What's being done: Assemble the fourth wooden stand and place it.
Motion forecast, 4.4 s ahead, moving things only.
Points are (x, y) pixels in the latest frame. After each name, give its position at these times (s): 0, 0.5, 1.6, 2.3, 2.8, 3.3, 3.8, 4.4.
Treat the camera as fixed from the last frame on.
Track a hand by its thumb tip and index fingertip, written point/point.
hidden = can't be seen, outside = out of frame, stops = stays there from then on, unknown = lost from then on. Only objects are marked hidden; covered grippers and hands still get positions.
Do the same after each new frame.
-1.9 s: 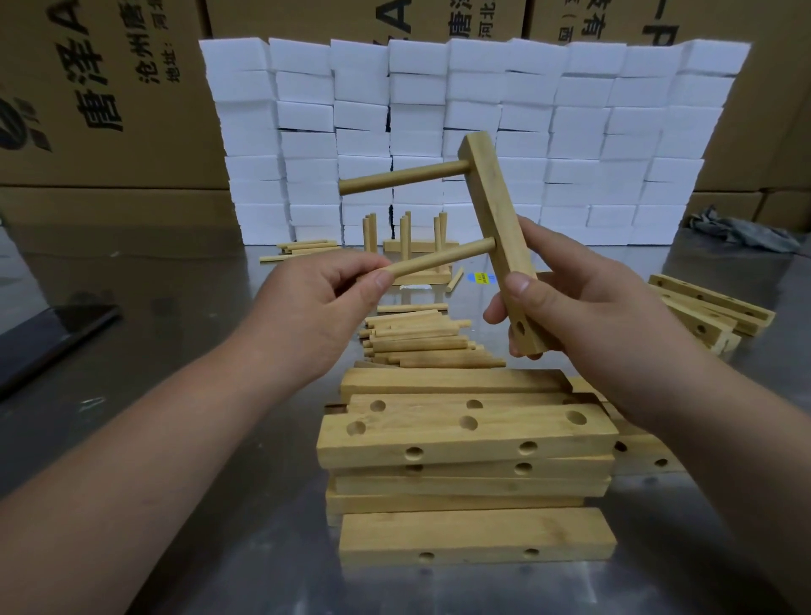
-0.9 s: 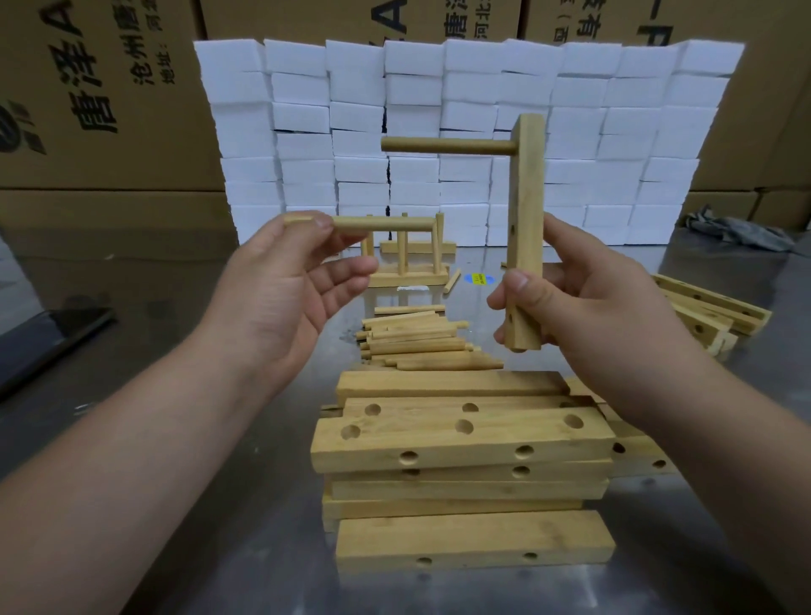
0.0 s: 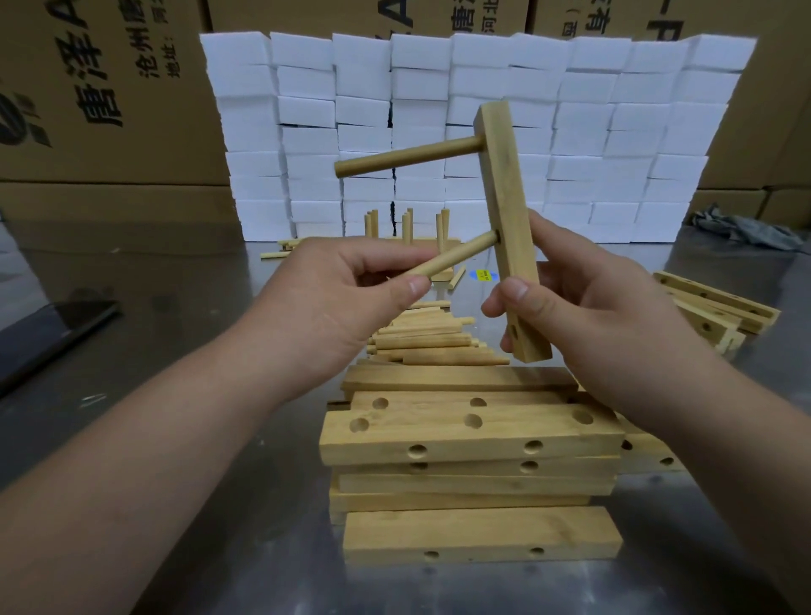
wooden block with holes: (512, 231) (513, 224) (507, 218) (568, 221) (576, 260) (567, 260) (576, 230) (554, 227)
wooden dowel: (408, 156) (403, 152) (387, 163) (479, 148) (518, 175) (502, 182) (504, 139) (473, 142)
wooden dowel: (435, 265) (433, 258) (437, 254) (487, 213) (529, 201) (510, 212) (506, 184) (472, 205)
wooden dowel: hidden hidden hidden hidden hidden (418, 294) (500, 281) (483, 294)
left hand: (429, 274)/(457, 249) (432, 259)/(462, 238) (422, 233)/(458, 275) (344, 249)/(381, 257) (389, 343)/(393, 347) (366, 281)/(378, 296) (435, 284)/(446, 298) (458, 283)/(487, 272)
right hand: (501, 276)/(491, 190) (508, 273)/(499, 170) (521, 275)/(488, 174) (578, 223)/(542, 196) (579, 254)/(553, 257) (573, 254)/(542, 265) (584, 240)/(568, 208) (568, 228)/(546, 191)

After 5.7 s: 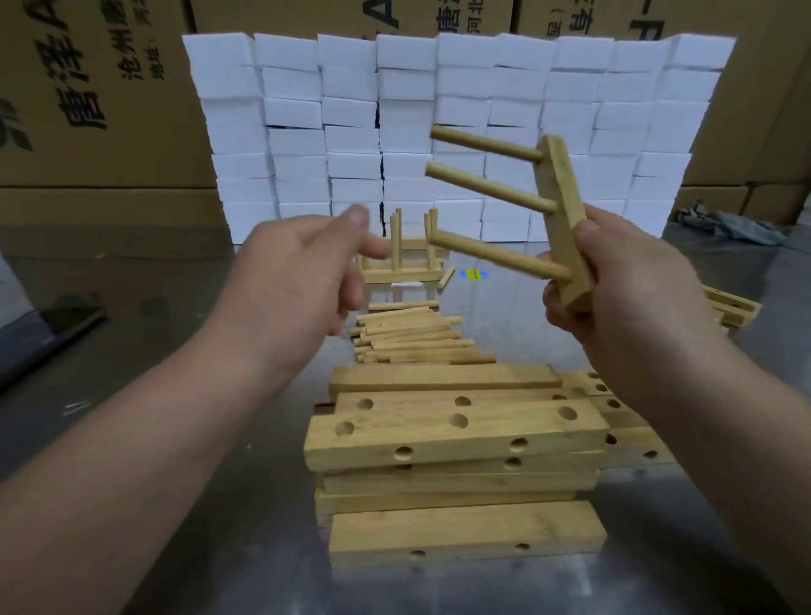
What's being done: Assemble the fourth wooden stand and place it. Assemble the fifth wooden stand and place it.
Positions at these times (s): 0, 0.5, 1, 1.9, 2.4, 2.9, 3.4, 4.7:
wooden block with holes: (565, 222) (508, 285) (480, 264) (467, 282) (452, 267) (310, 309) (355, 291) (400, 279)
wooden dowel: (487, 145) (377, 219) (375, 208) (345, 234) (357, 199) (263, 273) (309, 263) (358, 246)
wooden dowel: (490, 188) (467, 212) (453, 193) (427, 202) (440, 186) (309, 264) (346, 254) (397, 244)
wooden dowel: (499, 255) (591, 215) (539, 175) (517, 167) (533, 175) (353, 260) (384, 248) (436, 242)
left hand: (364, 188)/(394, 246) (386, 265)/(388, 206) (383, 262)/(395, 280) (379, 247)/(388, 265) (370, 271)/(369, 246) (267, 308)/(253, 303) (315, 291)/(305, 293) (349, 278)/(361, 294)
right hand: (579, 226)/(545, 223) (542, 271)/(490, 291) (563, 213)/(522, 242) (524, 253)/(509, 245) (515, 249)/(519, 229) (515, 261)/(512, 253) (508, 269)/(501, 265) (516, 267)/(502, 267)

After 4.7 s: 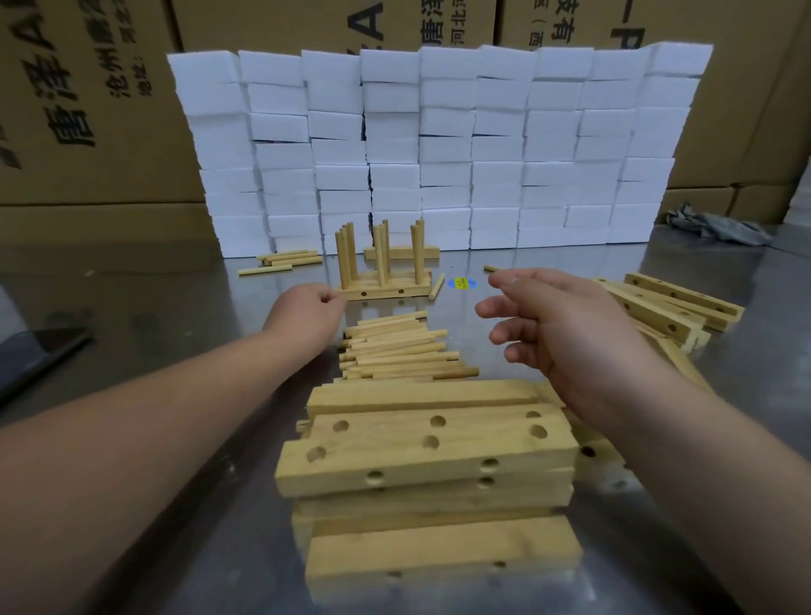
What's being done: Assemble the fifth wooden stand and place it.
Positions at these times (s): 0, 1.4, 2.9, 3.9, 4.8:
wooden block with holes: (385, 293) (368, 305) stops
wooden block with holes: (423, 396) (479, 277) (445, 295) (503, 257) (465, 298)
wooden block with holes: (427, 455) (427, 455) (419, 323) (446, 383) (446, 383)
wooden dowel: hidden hidden hidden (371, 289) (359, 271)
left hand: (335, 293)/(348, 307) (355, 337)/(364, 342) (358, 338)/(364, 341) (329, 279)/(355, 294) (339, 275)/(358, 249)
right hand: (493, 282)/(479, 282) (489, 281)/(477, 293) (459, 387)/(429, 342) (499, 239)/(487, 296) (469, 283)/(430, 272)

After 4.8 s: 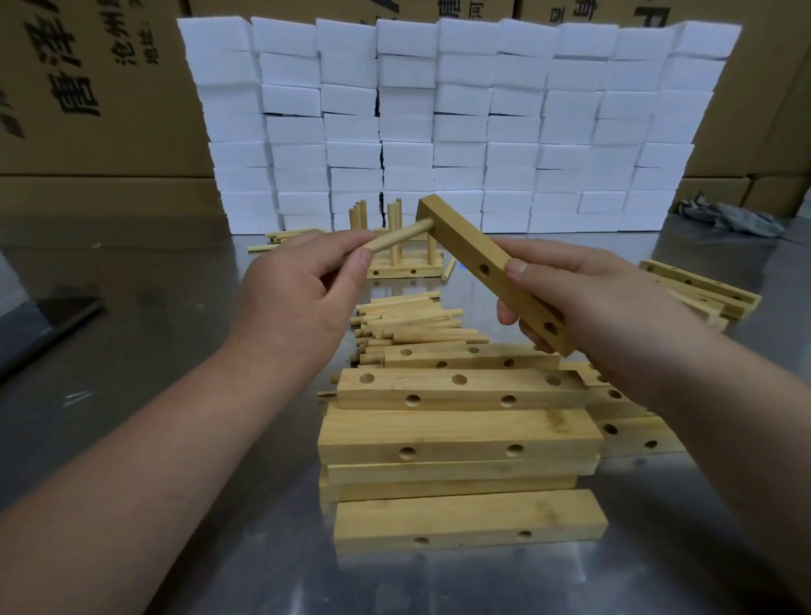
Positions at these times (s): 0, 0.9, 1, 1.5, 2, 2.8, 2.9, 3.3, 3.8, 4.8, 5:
wooden block with holes: (494, 271) (489, 257) (483, 256) (542, 259) (539, 268) (500, 263) (502, 256) (503, 246) (504, 244) (525, 241) (536, 237)
wooden dowel: (384, 242) (385, 244) (384, 238) (462, 176) (462, 187) (410, 190) (412, 178) (395, 170) (396, 167) (461, 161) (480, 151)
wooden dowel: hidden hidden hidden hidden (414, 301) (420, 265) (424, 259) (424, 255) (426, 258) (454, 229) (468, 217)
wooden dowel: hidden hidden hidden hidden hidden hidden hidden hidden hidden (427, 334) (412, 275)
left hand: (364, 246)/(383, 220) (363, 235)/(389, 264) (361, 231)/(389, 258) (388, 319)/(408, 311) (376, 292)/(389, 283) (395, 265)/(420, 247) (397, 264)/(421, 245) (397, 253)/(416, 266) (397, 243)/(419, 283) (406, 322)/(416, 319) (360, 264)/(374, 259)
right hand: (499, 256)/(461, 243) (499, 265)/(464, 226) (493, 265)/(462, 221) (547, 245)/(520, 250) (539, 260)/(515, 267) (500, 273)/(472, 227) (499, 266)/(478, 212) (499, 272)/(482, 203) (504, 277)/(492, 195) (526, 252)/(543, 199) (537, 247)/(547, 198)

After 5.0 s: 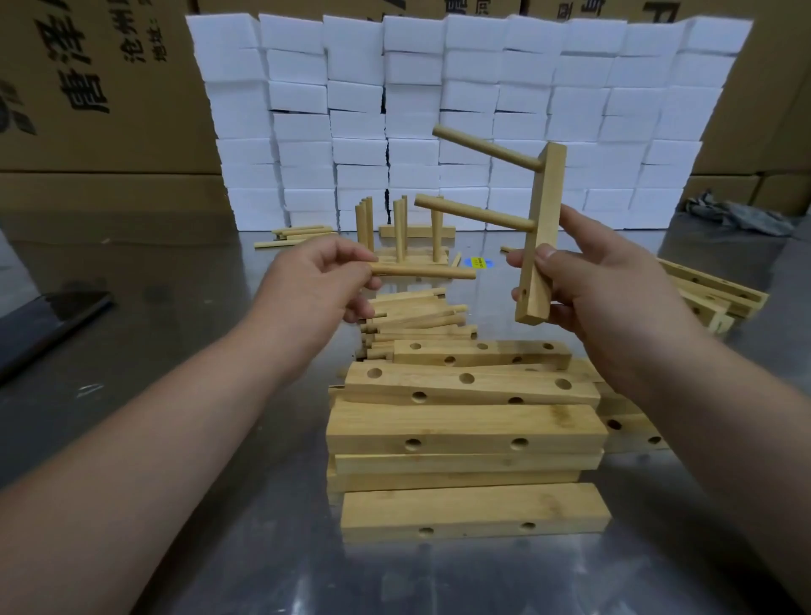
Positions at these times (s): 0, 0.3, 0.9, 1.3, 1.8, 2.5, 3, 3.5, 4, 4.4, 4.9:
wooden block with holes: (541, 233) (540, 233) (563, 213) (568, 196) (572, 181) (570, 176) (528, 247) (499, 272) (504, 283) (544, 292) (460, 231)
wooden dowel: (487, 147) (480, 149) (487, 126) (486, 102) (477, 70) (465, 80) (403, 185) (392, 218) (391, 232) (410, 182) (347, 151)
wooden dowel: (474, 213) (470, 212) (485, 193) (484, 187) (481, 179) (478, 191) (435, 265) (415, 299) (417, 303) (500, 192) (445, 131)
wooden dowel: (418, 270) (464, 281) (490, 283) (491, 279) (491, 276) (498, 282) (481, 350) (462, 386) (472, 380) (636, 211) (552, 113)
left hand: (366, 260)/(381, 254) (404, 280)/(415, 275) (454, 297)/(479, 282) (451, 279)/(489, 261) (472, 269)/(484, 277) (510, 242)/(475, 308) (342, 172)/(350, 134) (382, 211)/(385, 241) (348, 161)/(388, 211) (415, 277)/(429, 201) (373, 233)/(372, 207)
right hand: (542, 243)/(552, 194) (540, 239)/(546, 192) (577, 214)/(562, 177) (580, 215)/(572, 152) (581, 207)/(578, 127) (575, 207)/(567, 129) (533, 263)/(477, 201) (492, 259)/(448, 223) (496, 258)/(455, 256) (532, 255)/(497, 292) (555, 232)/(494, 286)

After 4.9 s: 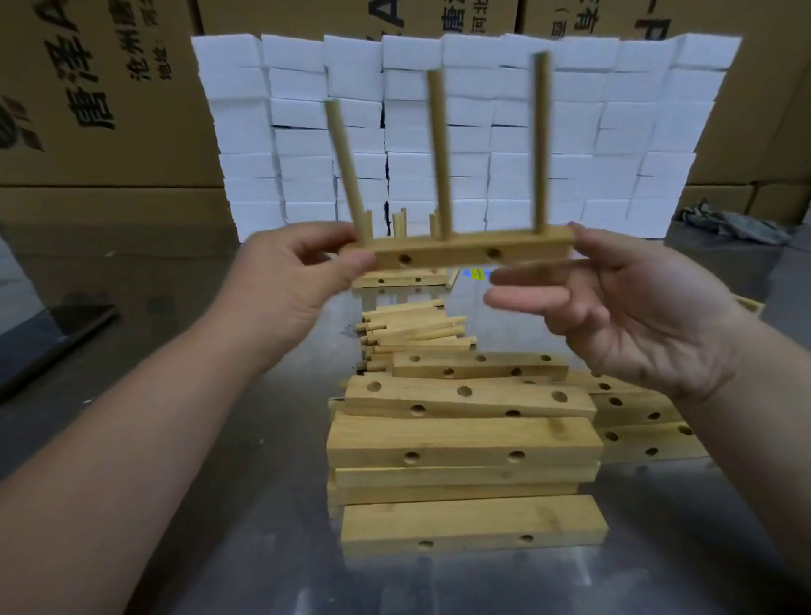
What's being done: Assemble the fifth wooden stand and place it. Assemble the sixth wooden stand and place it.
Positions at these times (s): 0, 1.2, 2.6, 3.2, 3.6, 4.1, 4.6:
wooden block with holes: (456, 250) (384, 294) (404, 291) stops
wooden block with holes: (468, 398) (468, 398) (468, 398) (465, 380) (515, 274) (517, 273) (504, 269)
wooden dowel: (347, 171) (335, 262) (361, 250) (361, 250) (361, 250) (361, 250) hidden
wooden dowel: (441, 155) (378, 256) (400, 253) stops
wooden dowel: (541, 142) (416, 253) (436, 253) stops
wooden dowel: hidden hidden hidden (402, 316) (400, 263) (421, 264) (404, 245)
left hand: (373, 250)/(372, 224) (337, 287)/(330, 294) (362, 314)/(378, 317) (371, 316)/(379, 319) (344, 273)/(352, 270) (375, 276)/(366, 275) (366, 269)/(378, 250)
right hand: (550, 248)/(491, 300) (538, 253)/(503, 268) (473, 326)/(455, 332) (453, 382)/(449, 388) (529, 254)/(495, 297) (497, 287)/(495, 279) (510, 268)/(487, 283)

